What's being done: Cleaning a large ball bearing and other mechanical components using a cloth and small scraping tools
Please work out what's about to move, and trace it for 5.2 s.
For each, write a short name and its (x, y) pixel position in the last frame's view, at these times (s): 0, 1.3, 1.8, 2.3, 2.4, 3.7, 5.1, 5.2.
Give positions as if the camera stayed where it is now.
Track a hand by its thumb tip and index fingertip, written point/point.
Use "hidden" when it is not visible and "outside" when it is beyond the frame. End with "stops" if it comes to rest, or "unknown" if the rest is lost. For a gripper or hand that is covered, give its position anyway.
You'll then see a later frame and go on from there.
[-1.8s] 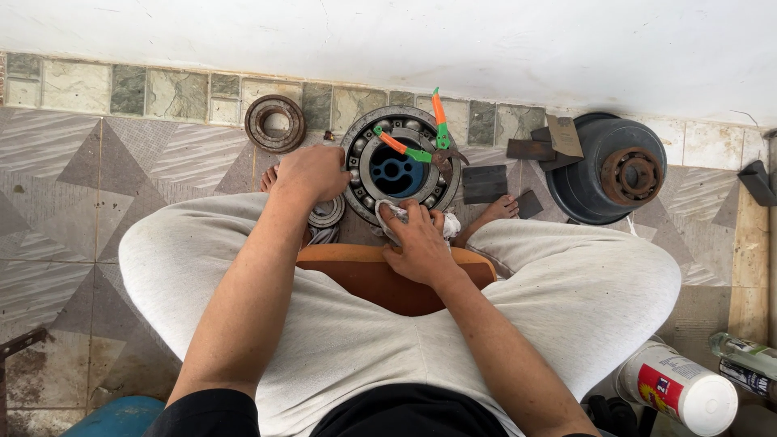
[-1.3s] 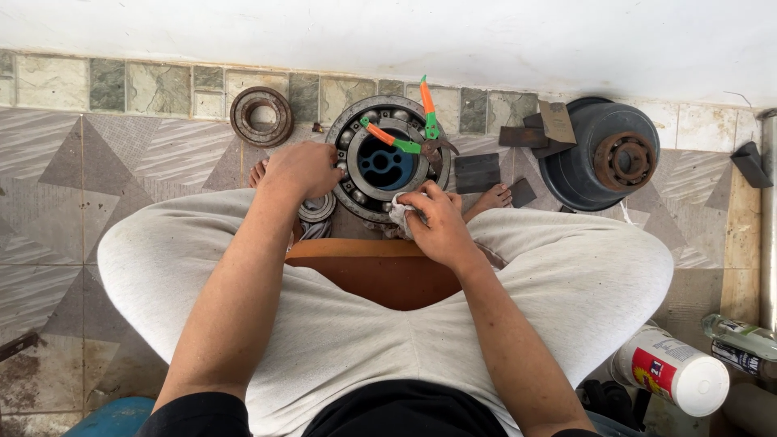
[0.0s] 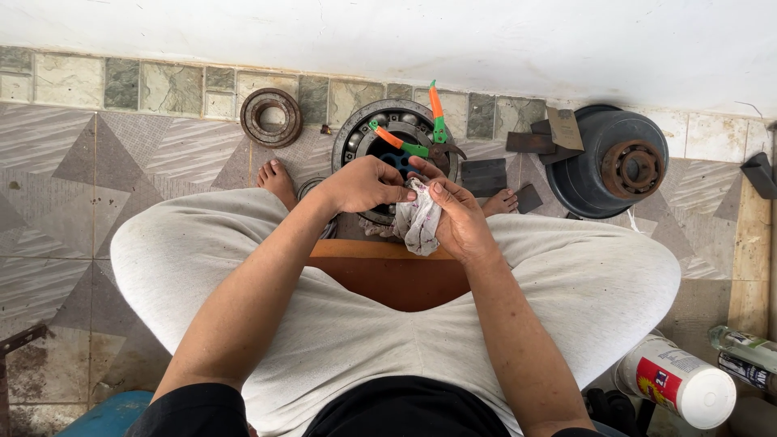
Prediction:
white cloth with purple floral print: (418, 218) (430, 225) (443, 215) (436, 220) (438, 220) (411, 235) (312, 179) (298, 163)
large steel ball bearing: (395, 155) (395, 155) (395, 155) (395, 155) (395, 155) (395, 167) (394, 170) (392, 175)
left hand: (414, 192)/(403, 196) (331, 175)/(325, 173) (334, 178)/(327, 160) (336, 178)/(325, 163) (336, 178)/(325, 162) (367, 169)/(330, 139) (299, 141)/(287, 156) (284, 123)/(272, 139)
right hand: (430, 185)/(423, 192) (375, 244)/(376, 214) (392, 224)/(394, 225) (378, 222)/(378, 223) (382, 221)/(382, 222) (437, 186)/(444, 204) (443, 155)/(447, 132) (430, 155)/(440, 114)

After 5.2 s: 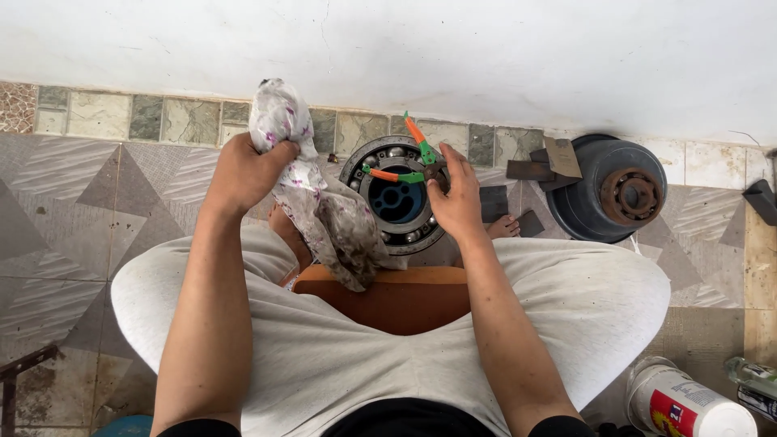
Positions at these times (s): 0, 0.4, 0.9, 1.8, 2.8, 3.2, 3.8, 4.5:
white cloth with purple floral print: (310, 188) (259, 107) (289, 117) (296, 114) (359, 145) (377, 155) (401, 171) (360, 172)
orange and green handled shears: (420, 163) (419, 170) (448, 184) (436, 180) (425, 195) (401, 202) (407, 225) (432, 252)
left hand: (297, 152)/(286, 166) (285, 123)/(279, 135) (303, 118)/(301, 128) (318, 131)/(305, 140) (364, 162)/(366, 176) (387, 164)/(378, 180) (418, 211)/(416, 197) (355, 186)/(339, 173)
right hand: (434, 181)/(442, 143) (417, 196)/(417, 173) (435, 186)/(446, 187) (434, 188)/(439, 167) (434, 192)/(416, 168) (420, 201)/(415, 183) (413, 241)/(413, 239) (430, 276)/(430, 253)

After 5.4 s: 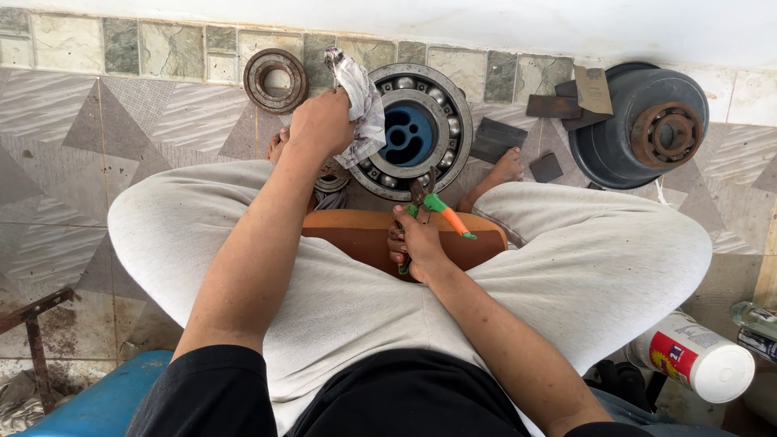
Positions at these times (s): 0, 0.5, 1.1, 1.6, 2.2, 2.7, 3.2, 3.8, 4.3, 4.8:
white cloth with purple floral print: (361, 109) (362, 108) (384, 121) (390, 125) (352, 98) (358, 95) (358, 96) (388, 115) (349, 108) (360, 109)
orange and green handled shears: (425, 209) (425, 212) (442, 199) (444, 197) (426, 213) (421, 213) (424, 215) (425, 205) (454, 194) (434, 170)
left hand: (354, 122)/(340, 109) (353, 122)/(341, 107) (385, 116)/(376, 123) (393, 134)/(395, 121) (338, 119)/(337, 113) (336, 119)/(343, 109) (338, 119)/(346, 108) (390, 132)/(389, 124) (345, 117)/(334, 108) (351, 131)/(343, 123)
right hand: (394, 204)/(399, 226) (393, 212)/(396, 223) (408, 199)/(400, 208) (416, 197)/(401, 199) (409, 208)/(402, 226) (401, 200)/(394, 222) (397, 205)/(398, 225) (399, 197)/(390, 220) (432, 194)/(429, 205) (439, 192)/(442, 186)

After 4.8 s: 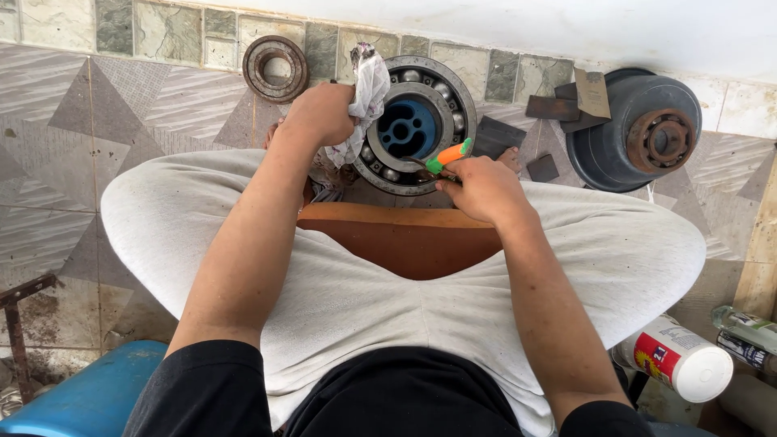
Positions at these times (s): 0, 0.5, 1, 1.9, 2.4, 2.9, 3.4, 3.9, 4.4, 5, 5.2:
white cloth with purple floral print: (365, 100) (369, 100) (370, 97) (368, 99) (370, 98) (398, 110) (372, 116) (380, 116) (388, 110) (399, 125) (397, 109)
orange and green handled shears: (439, 164) (445, 178) (448, 187) (441, 161) (439, 164) (458, 148) (458, 156) (436, 163) (449, 152) (457, 140) (469, 134)
left hand: (356, 121)/(348, 112) (344, 120)/(349, 119) (348, 122)/(349, 119) (338, 119)/(350, 119) (344, 120)/(349, 118) (405, 130)/(402, 130) (377, 114)/(366, 110) (363, 135)/(373, 126) (372, 123)/(371, 115) (409, 145)/(405, 139) (394, 129)/(389, 125)
right hand: (443, 186)/(446, 180) (437, 190)/(440, 188) (434, 194)/(438, 210) (435, 182)/(440, 196) (428, 184)/(436, 193) (437, 152)/(433, 161) (445, 174)/(448, 186) (433, 186)/(446, 188) (437, 181)/(435, 181) (433, 151)/(434, 140) (448, 145)/(447, 136)

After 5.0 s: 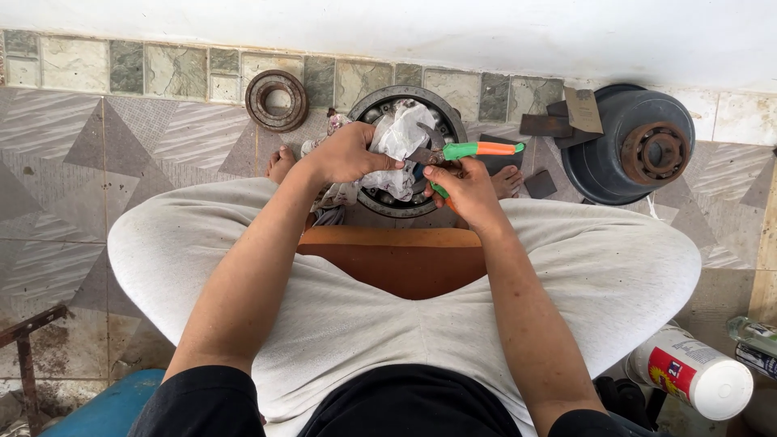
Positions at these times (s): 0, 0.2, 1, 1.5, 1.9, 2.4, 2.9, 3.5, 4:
white cloth with purple floral print: (391, 148) (389, 134) (377, 132) (381, 133) (392, 141) (368, 130) (371, 129) (370, 130) (400, 142)
orange and green handled shears: (449, 160) (460, 154) (425, 182) (451, 160) (450, 158) (444, 214) (418, 223) (421, 225) (434, 203)
left hand: (401, 167)/(397, 161) (386, 153)/(382, 149) (374, 152)/(358, 147) (382, 156)/(381, 151) (396, 157)/(395, 153) (356, 139)/(343, 138) (357, 137)/(345, 135) (359, 137)/(346, 136) (394, 164)/(397, 166)
right hand: (426, 171)/(427, 161) (440, 166)/(439, 156) (420, 204)/(430, 208) (437, 179)/(432, 182) (425, 168)/(426, 169) (424, 217)/(431, 219) (404, 213)/(403, 223) (404, 216)/(400, 226) (414, 194)/(407, 198)

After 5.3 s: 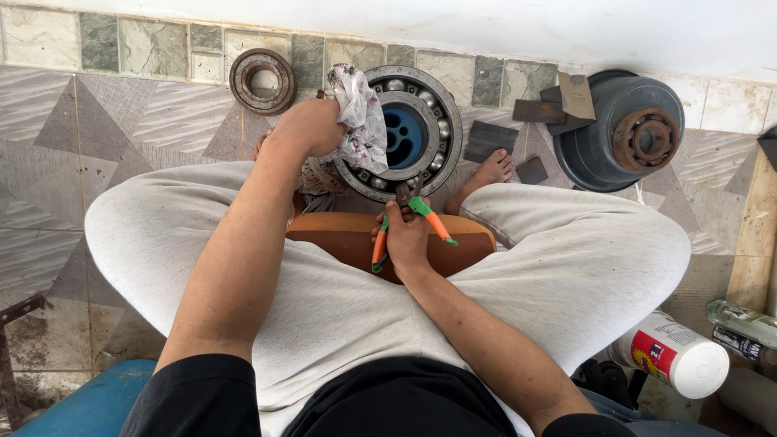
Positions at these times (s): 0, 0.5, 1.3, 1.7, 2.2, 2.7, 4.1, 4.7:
white cloth with purple floral print: (358, 119) (358, 119) (361, 120) (385, 135) (359, 120) (359, 120) (382, 110) (360, 110)
orange and green handled shears: (407, 214) (407, 214) (400, 213) (419, 197) (442, 193) (431, 185) (441, 128) (437, 154)
left hand: (345, 127)/(331, 129) (345, 127)/(331, 129) (351, 124)/(336, 130) (383, 158)/(382, 159) (347, 131)/(331, 131) (349, 132)/(334, 133) (387, 139)/(386, 135) (348, 127)/(332, 130)
right hand: (390, 201)/(394, 212) (387, 205)/(398, 211) (379, 208)/(389, 215) (396, 185)/(393, 196) (420, 202)/(428, 209) (416, 202)/(427, 193) (421, 151)/(418, 133) (426, 178)/(431, 172)

